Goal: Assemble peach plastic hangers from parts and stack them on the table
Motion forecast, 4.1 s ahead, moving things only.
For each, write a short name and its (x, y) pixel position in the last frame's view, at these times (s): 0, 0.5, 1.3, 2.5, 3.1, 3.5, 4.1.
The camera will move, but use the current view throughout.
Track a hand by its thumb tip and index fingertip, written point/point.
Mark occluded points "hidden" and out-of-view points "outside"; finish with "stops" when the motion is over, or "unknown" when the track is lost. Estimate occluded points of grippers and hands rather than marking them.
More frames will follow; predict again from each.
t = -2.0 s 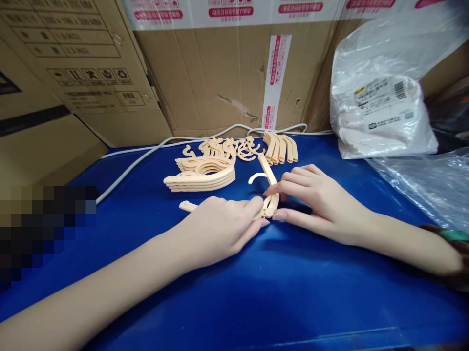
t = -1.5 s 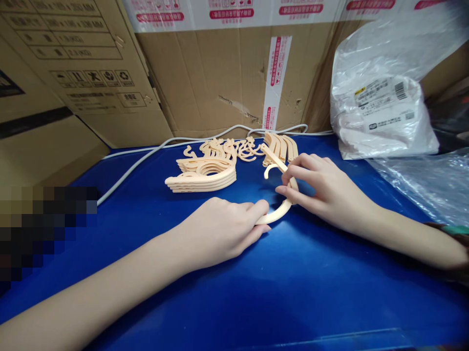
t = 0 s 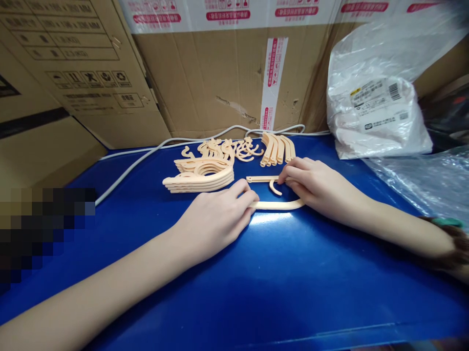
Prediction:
small curved peach hanger clip: hidden hidden hidden (256, 191) (255, 191) (254, 189) (246, 192)
left hand: (253, 207)/(254, 206) (207, 119)/(200, 125) (203, 155)/(192, 155) (243, 211)/(239, 216) (240, 209)/(236, 214) (239, 205)/(234, 211) (241, 205)/(232, 213)
right hand: (289, 181)/(280, 186) (270, 212)/(265, 203) (272, 209)/(268, 209) (272, 202)/(273, 201) (274, 192)/(280, 197) (279, 188)/(276, 191) (276, 205)/(262, 199)

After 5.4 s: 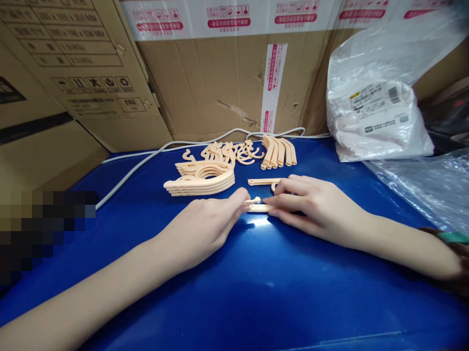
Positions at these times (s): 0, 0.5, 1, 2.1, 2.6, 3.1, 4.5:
peach folding hanger body with hook: (280, 196) (285, 188) (284, 189) (283, 188) (284, 196) (284, 200) (283, 203)
small curved peach hanger clip: (248, 202) (244, 212) (243, 210) (242, 217) (244, 220) (247, 221) (249, 225)
left hand: (244, 208)/(241, 215) (248, 215)/(228, 232) (245, 211)/(229, 229) (255, 228)/(234, 233) (251, 227)/(234, 227) (255, 226)/(231, 229) (253, 227)/(232, 232)
right hand: (275, 212)/(266, 207) (276, 216)/(273, 216) (275, 220)/(275, 218) (272, 221)/(272, 216) (270, 225)/(278, 226) (270, 228)/(277, 231) (271, 231)/(284, 235)

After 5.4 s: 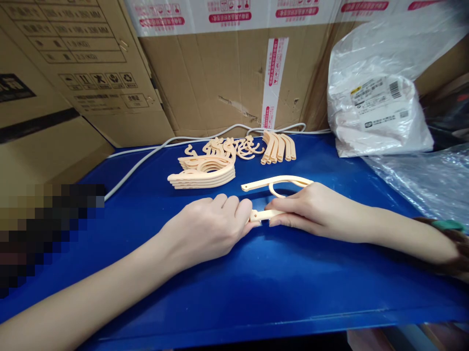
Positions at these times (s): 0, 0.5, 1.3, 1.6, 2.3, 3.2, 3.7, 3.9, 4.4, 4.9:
peach folding hanger body with hook: (282, 194) (282, 191) (282, 192) (281, 192) (268, 187) (269, 185) (278, 199) (280, 197) (288, 198) (289, 199)
small curved peach hanger clip: (249, 217) (242, 218) (238, 220) (238, 222) (239, 224) (237, 208) (243, 221) (242, 228) (246, 198) (265, 205)
left hand: (255, 221)/(234, 222) (251, 217)/(236, 221) (248, 220)/(232, 226) (248, 220)/(231, 227) (251, 225)/(233, 230) (242, 208)/(230, 215) (246, 226)/(237, 231) (240, 234)/(239, 237) (241, 223)/(252, 228) (244, 218)/(259, 220)
right hand: (272, 222)/(271, 223) (270, 219)/(273, 217) (269, 218)/(275, 219) (269, 220)/(274, 219) (268, 214)/(271, 206) (279, 182)/(275, 184) (275, 188)/(275, 193) (277, 184)/(274, 188) (283, 177)/(276, 176) (286, 175)/(282, 173)

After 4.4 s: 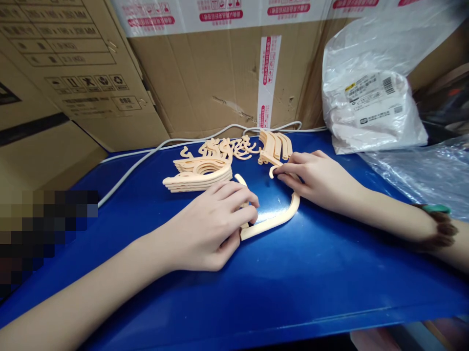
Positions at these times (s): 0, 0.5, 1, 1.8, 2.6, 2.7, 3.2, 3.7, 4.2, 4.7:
peach folding hanger body with hook: (286, 199) (288, 199) (286, 194) (284, 192) (274, 220) (269, 222) (250, 214) (250, 206) (250, 201) (249, 199)
small curved peach hanger clip: (243, 200) (264, 207) (262, 202) (260, 208) (254, 203) (253, 202) (256, 195) (259, 189) (259, 184) (259, 183)
left hand: (240, 226)/(251, 231) (243, 221)/(257, 222) (254, 222)/(249, 216) (247, 210)/(248, 208) (245, 211)/(244, 207) (247, 210)/(244, 206) (253, 213)/(253, 211) (252, 211)/(253, 200) (255, 216)/(252, 194) (255, 216)/(252, 196)
right hand: (281, 177)/(274, 176) (284, 175)/(280, 173) (282, 177)/(279, 174) (281, 182)/(279, 180) (268, 218)/(280, 219) (267, 221)/(278, 221) (271, 220)/(268, 208) (268, 219)/(272, 212) (268, 219)/(269, 219) (269, 218)/(268, 216)

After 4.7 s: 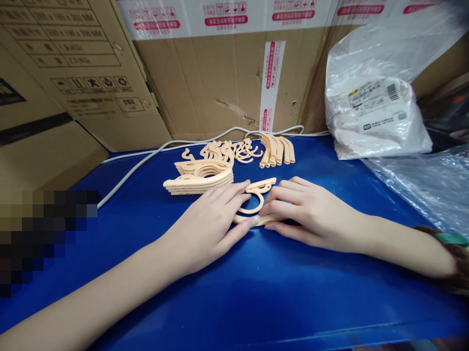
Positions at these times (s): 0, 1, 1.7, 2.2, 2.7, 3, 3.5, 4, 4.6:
small curved peach hanger clip: hidden hidden (205, 150) (199, 141) (262, 159) (271, 195) (270, 197) (273, 193) (275, 182)
left hand: (256, 222)/(253, 201) (212, 141)/(208, 140) (212, 152)/(206, 147) (209, 129)/(202, 129) (252, 151)/(247, 157) (274, 191)/(260, 191) (263, 196)/(256, 213) (267, 211)/(262, 204) (273, 229)/(272, 221)
right hand: (270, 224)/(269, 222) (271, 214)/(265, 205) (274, 211)/(271, 209) (274, 210)/(269, 207) (291, 182)/(286, 177) (272, 213)/(278, 196) (279, 205)/(273, 194) (278, 204)/(282, 206) (279, 192)/(286, 198)

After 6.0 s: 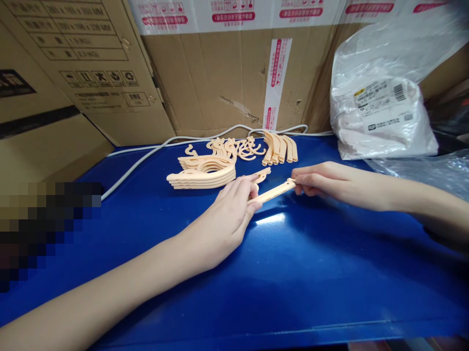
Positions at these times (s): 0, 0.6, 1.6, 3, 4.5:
peach folding hanger body with hook: (255, 193) (255, 194) (256, 197) (256, 199) (260, 210)
small curved peach hanger clip: (259, 178) (261, 183) (263, 191) (264, 193) (271, 206)
small curved peach hanger clip: (297, 181) (301, 182) (292, 194) (292, 201) (303, 212)
left hand: (262, 199)/(261, 207) (267, 206)/(271, 199) (267, 208)/(268, 212) (269, 209)/(267, 216) (274, 223)/(278, 219)
right hand: (296, 179)/(303, 199) (286, 198)/(304, 204) (281, 203)/(293, 204) (284, 203)/(295, 201) (286, 223)/(310, 220)

